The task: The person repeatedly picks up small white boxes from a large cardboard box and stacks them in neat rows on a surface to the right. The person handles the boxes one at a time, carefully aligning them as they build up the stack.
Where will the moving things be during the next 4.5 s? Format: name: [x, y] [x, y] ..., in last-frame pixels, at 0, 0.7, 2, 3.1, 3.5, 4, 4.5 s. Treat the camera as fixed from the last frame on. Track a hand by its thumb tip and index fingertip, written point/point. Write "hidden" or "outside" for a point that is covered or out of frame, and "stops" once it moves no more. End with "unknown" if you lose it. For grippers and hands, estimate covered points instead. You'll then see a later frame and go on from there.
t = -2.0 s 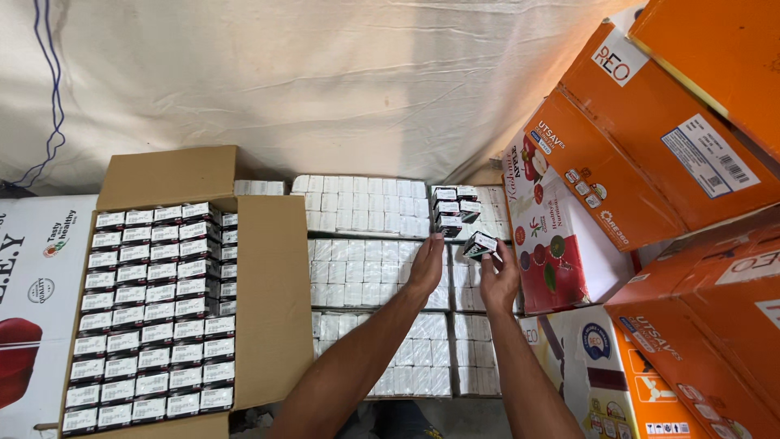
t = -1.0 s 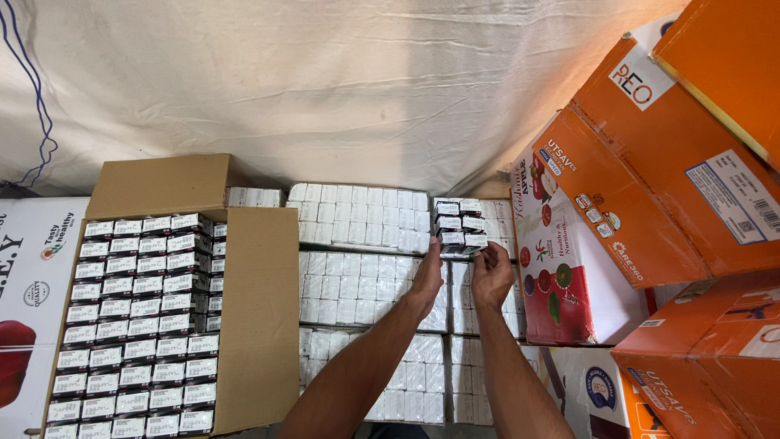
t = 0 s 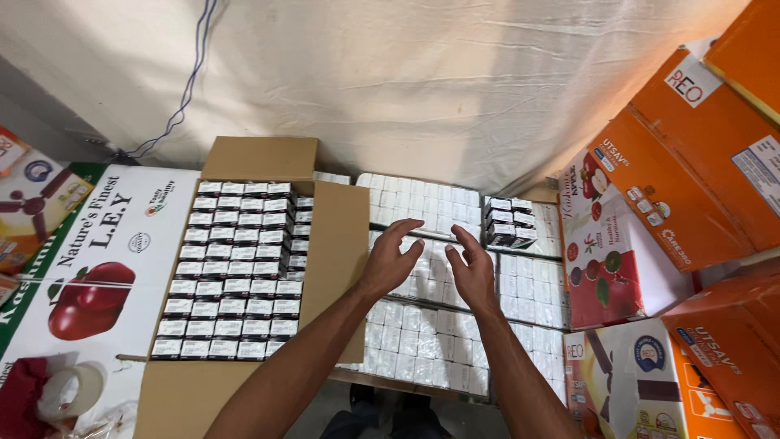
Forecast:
small black-and-white box: [289, 288] [289, 288] [283, 267] [362, 254] [457, 270] [497, 261] [501, 245]
left hand: [420, 243]/[425, 224] [264, 280]/[273, 271] [282, 295]/[260, 268] [351, 243]/[361, 234] [448, 256]/[454, 249] [484, 242]/[484, 248] [484, 222]/[490, 235]
right hand: [449, 249]/[454, 225] [290, 284]/[282, 269] [281, 276]/[279, 252] [366, 262]/[374, 237] [462, 278]/[474, 254] [505, 272]/[511, 252] [507, 256]/[512, 240]

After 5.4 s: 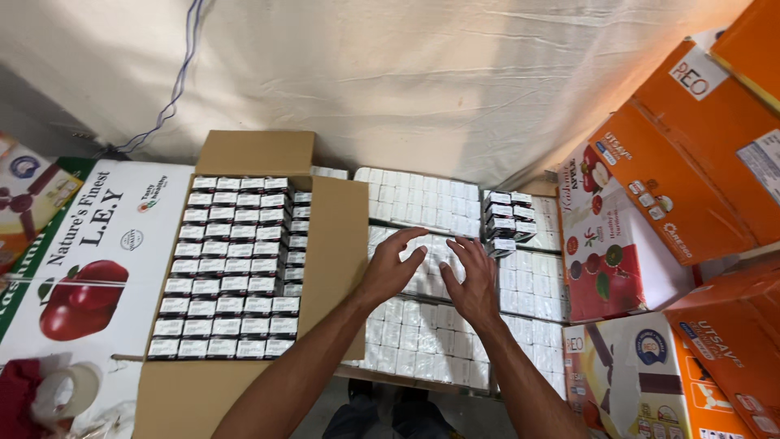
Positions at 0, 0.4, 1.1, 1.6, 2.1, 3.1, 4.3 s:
small black-and-white box: [285, 305] [284, 302] [283, 297] [286, 270] [357, 257] [522, 255] [524, 248]
left hand: [424, 249]/[428, 232] [285, 290]/[290, 277] [261, 318]/[267, 298] [261, 283]/[263, 255] [347, 269]/[340, 239] [495, 242]/[481, 244] [472, 262]/[469, 243]
right hand: [444, 266]/[445, 243] [322, 284]/[319, 268] [282, 311]/[275, 295] [287, 273]/[284, 247] [362, 269]/[371, 236] [524, 266]/[538, 247] [533, 275]/[545, 269]

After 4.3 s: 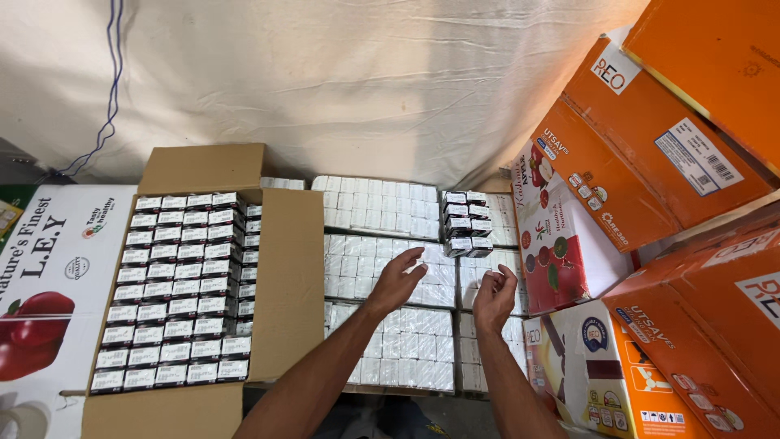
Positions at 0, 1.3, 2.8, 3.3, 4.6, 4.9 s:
small black-and-white box: [235, 346] [229, 349] [336, 273] [439, 283] [457, 263] [457, 263]
left hand: [426, 266]/[423, 247] [189, 362]/[206, 351] [313, 278]/[325, 269] [418, 273]/[429, 272] [432, 255]/[442, 263] [423, 280]/[421, 263]
right hand: [489, 274]/[501, 267] [214, 363]/[217, 349] [333, 287]/[342, 265] [445, 293]/[455, 275] [482, 273]/[484, 264] [457, 266]/[459, 255]

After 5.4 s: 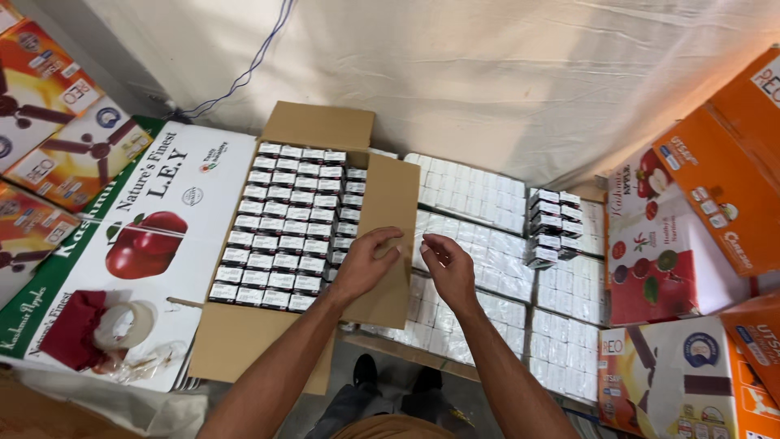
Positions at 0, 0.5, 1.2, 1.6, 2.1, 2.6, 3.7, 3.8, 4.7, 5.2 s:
small black-and-white box: [329, 306] [329, 306] [331, 294] [329, 290] [344, 254] [433, 253] [562, 270] [562, 268] [564, 265] [564, 261]
left hand: [398, 247]/[404, 233] [315, 272]/[325, 263] [309, 305]/[315, 294] [312, 305]/[316, 287] [350, 271]/[327, 229] [420, 248]/[429, 248] [536, 246]/[528, 259] [536, 244]/[531, 260] [540, 244]/[530, 260] [528, 269]/[525, 253]
right hand: [422, 248]/[423, 234] [332, 283]/[330, 279] [321, 303]/[322, 287] [318, 299]/[311, 275] [355, 244]/[354, 241] [439, 262]/[452, 236] [569, 283]/[583, 266] [568, 278]/[579, 264] [568, 282]/[579, 270] [559, 278]/[568, 265]

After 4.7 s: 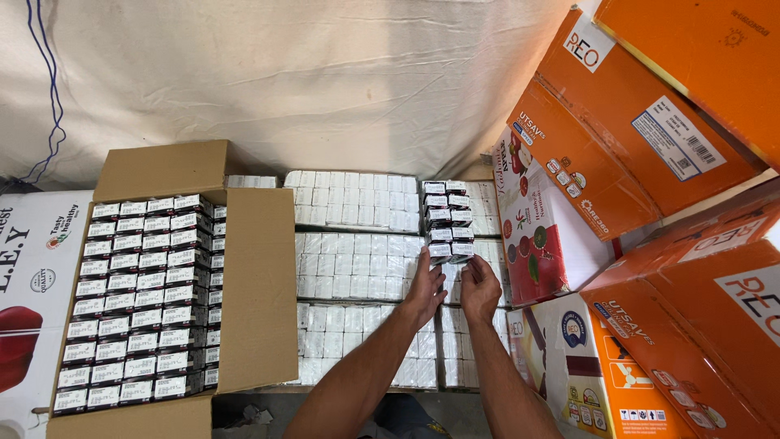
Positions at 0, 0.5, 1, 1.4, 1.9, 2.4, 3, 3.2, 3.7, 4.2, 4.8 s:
small black-and-white box: [169, 387] [169, 387] [169, 387] [169, 387] [159, 384] [183, 375] [167, 370] [157, 360] [285, 310] [399, 272] [473, 200]
left hand: [421, 245]/[426, 258] [411, 276]/[410, 257] [253, 302]/[257, 276] [138, 342]/[149, 320] [114, 403]/[116, 400] [133, 409]/[139, 384] [127, 410]/[126, 383] [102, 402]/[115, 368] [255, 321]/[259, 287] [386, 265]/[393, 258] [427, 189]/[437, 192]
right hand: [465, 271]/[473, 256] [445, 276]/[450, 260] [299, 288]/[300, 262] [190, 332]/[182, 312] [133, 395]/[152, 383] [170, 386]/[181, 369] [166, 375]/[179, 356] [141, 363]/[159, 349] [279, 299]/[270, 295] [390, 286]/[408, 256] [464, 202]/[490, 181]

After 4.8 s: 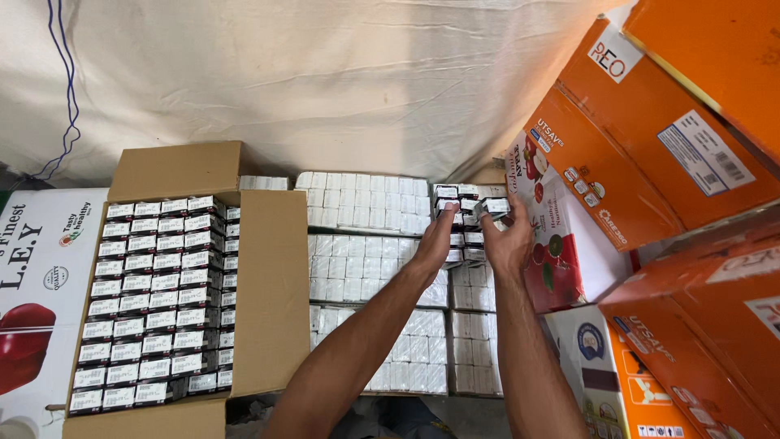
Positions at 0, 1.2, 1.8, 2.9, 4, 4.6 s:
small black-and-white box: [188, 362] [188, 362] [188, 362] [188, 362] [343, 282] [479, 246]
left hand: [449, 203]/[457, 204] [424, 180]/[429, 185] [294, 280]/[303, 266] [162, 395]/[152, 371] [332, 302]/[326, 273] [453, 268]/[448, 248]
right hand: [484, 214]/[511, 193] [498, 197]/[503, 180] [349, 274]/[348, 253] [193, 383]/[185, 362] [337, 298]/[346, 271] [484, 252]/[498, 235]

